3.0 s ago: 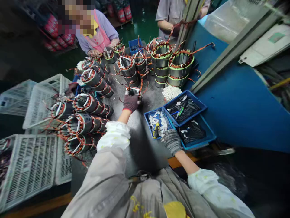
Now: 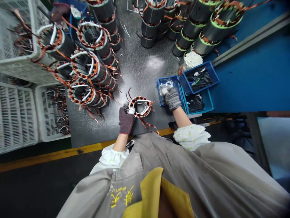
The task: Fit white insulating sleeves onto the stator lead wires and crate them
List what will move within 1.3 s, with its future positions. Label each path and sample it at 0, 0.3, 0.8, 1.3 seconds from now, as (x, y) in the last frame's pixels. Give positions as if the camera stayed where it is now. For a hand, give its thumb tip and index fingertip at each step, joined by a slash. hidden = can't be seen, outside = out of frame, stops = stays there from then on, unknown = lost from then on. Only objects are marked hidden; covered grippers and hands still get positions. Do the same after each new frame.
left hand: (132, 107)/(128, 103) (146, 102)/(147, 97) (157, 98)/(155, 100) (142, 101)/(141, 100)

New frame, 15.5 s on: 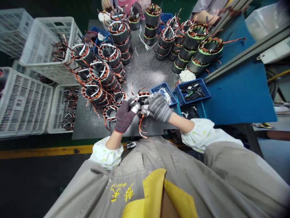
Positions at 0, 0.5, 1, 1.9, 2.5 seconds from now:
left hand: (138, 107)/(135, 99) (134, 94)/(140, 85) unknown
right hand: (140, 110)/(143, 109) (148, 96)/(149, 95) (147, 97)/(147, 97) (143, 101)/(143, 96) (138, 99)/(140, 96)

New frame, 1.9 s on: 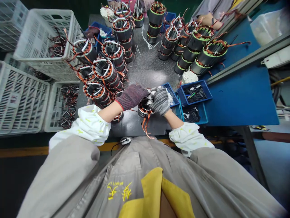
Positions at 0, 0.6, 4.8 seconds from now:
left hand: (141, 97)/(146, 95) (142, 102)/(134, 93) (149, 95)/(149, 92)
right hand: (147, 101)/(147, 97) (142, 100)/(144, 96) (156, 103)/(155, 104)

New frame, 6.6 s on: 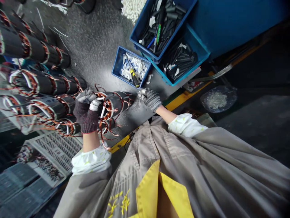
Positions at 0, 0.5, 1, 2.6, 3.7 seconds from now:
stator with copper windings and white sleeves: (102, 105) (103, 106) (104, 107) hidden (92, 92)
stator with copper windings and white sleeves: (117, 102) (117, 102) (117, 102) (115, 110) (117, 108)
right hand: (140, 95)/(138, 93) (136, 95)/(134, 95) (130, 95)/(132, 94) (126, 110)/(122, 108) (123, 110)/(125, 111)

